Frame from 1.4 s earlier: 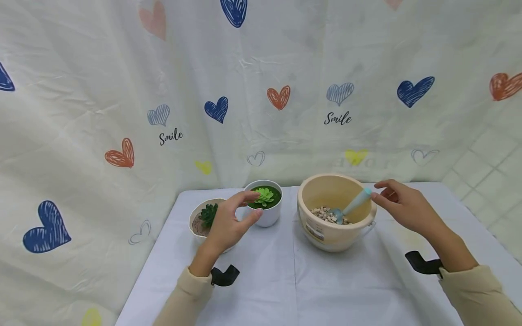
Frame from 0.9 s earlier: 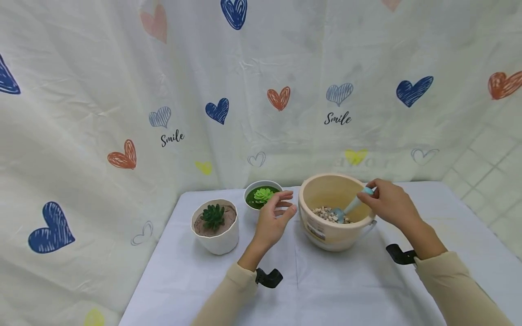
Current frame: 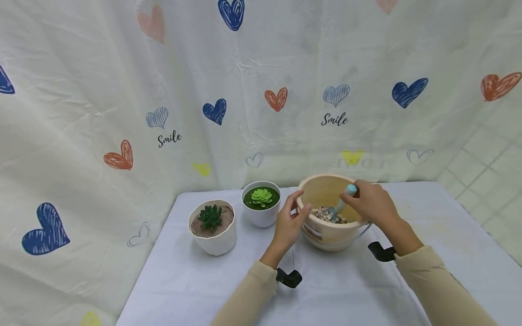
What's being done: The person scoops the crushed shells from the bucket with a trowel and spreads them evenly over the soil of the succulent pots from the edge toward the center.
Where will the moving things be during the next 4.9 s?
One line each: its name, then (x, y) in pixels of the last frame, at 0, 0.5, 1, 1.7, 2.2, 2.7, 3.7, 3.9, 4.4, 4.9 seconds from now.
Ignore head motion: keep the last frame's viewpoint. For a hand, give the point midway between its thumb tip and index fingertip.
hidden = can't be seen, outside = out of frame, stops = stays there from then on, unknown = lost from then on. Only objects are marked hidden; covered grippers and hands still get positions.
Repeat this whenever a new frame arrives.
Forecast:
light blue trowel: (340, 205) (334, 203) (336, 202) (337, 198) (341, 196) (349, 195) (351, 191) (352, 191) (344, 180) (317, 177)
left hand: (314, 197) (312, 198) (313, 197) (312, 198) (312, 198) (313, 198) (312, 198) (309, 200) (279, 202) (224, 191)
right hand: (354, 197) (345, 196) (345, 194) (350, 188) (359, 185) (371, 183) (380, 181) (382, 180) (374, 167) (345, 161)

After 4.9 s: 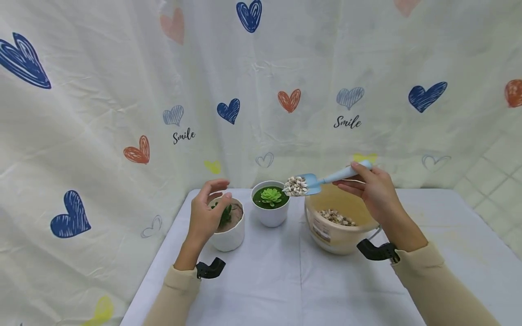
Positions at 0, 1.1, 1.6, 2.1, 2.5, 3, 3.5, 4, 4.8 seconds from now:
light blue trowel: (328, 178) (271, 188) (266, 193) stops
left hand: (235, 188) (219, 211) stops
right hand: (357, 164) (296, 174) (288, 179) (283, 182) stops

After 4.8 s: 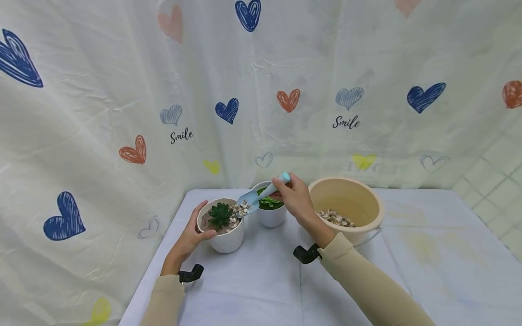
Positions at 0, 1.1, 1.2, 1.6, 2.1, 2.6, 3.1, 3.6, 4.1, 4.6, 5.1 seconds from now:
light blue trowel: (261, 195) (262, 193) (262, 193) (260, 192) (259, 195) (256, 196) (253, 194) (251, 193) (252, 192) (266, 186) (305, 179)
left hand: (218, 216) (216, 216) (215, 216) (220, 217) (220, 217) (219, 217) (219, 218) (219, 218) (215, 217) (213, 216) (209, 211)
right hand: (281, 181) (280, 180) (281, 180) (277, 181) (274, 184) (268, 188) (264, 188) (262, 189) (264, 190) (285, 179) (334, 169)

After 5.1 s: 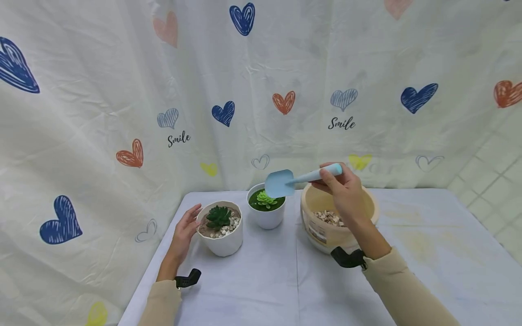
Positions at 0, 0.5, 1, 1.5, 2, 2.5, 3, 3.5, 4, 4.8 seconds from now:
light blue trowel: (300, 179) (353, 180) (345, 195) (341, 200) (338, 202) (332, 205) (332, 206) (334, 206) (339, 202) (351, 197)
left hand: (206, 213) (244, 207) (306, 212) (317, 202) stops
right hand: (328, 169) (380, 170) (359, 184) (347, 191) (347, 192) (343, 194) (343, 196) (346, 193) (357, 186) (381, 183)

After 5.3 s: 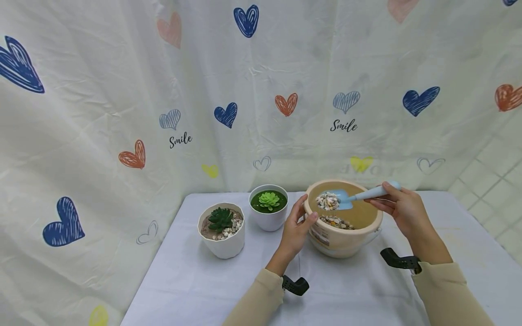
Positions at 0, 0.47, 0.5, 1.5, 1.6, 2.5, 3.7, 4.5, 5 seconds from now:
light blue trowel: (357, 197) (359, 195) (359, 195) (333, 182) (328, 181) (283, 191) (265, 195) stops
left hand: (319, 203) (319, 203) (319, 203) (262, 201) (252, 200) (224, 215) (222, 222) stops
right hand: (389, 185) (391, 185) (392, 185) (365, 168) (357, 168) (311, 176) (288, 181) stops

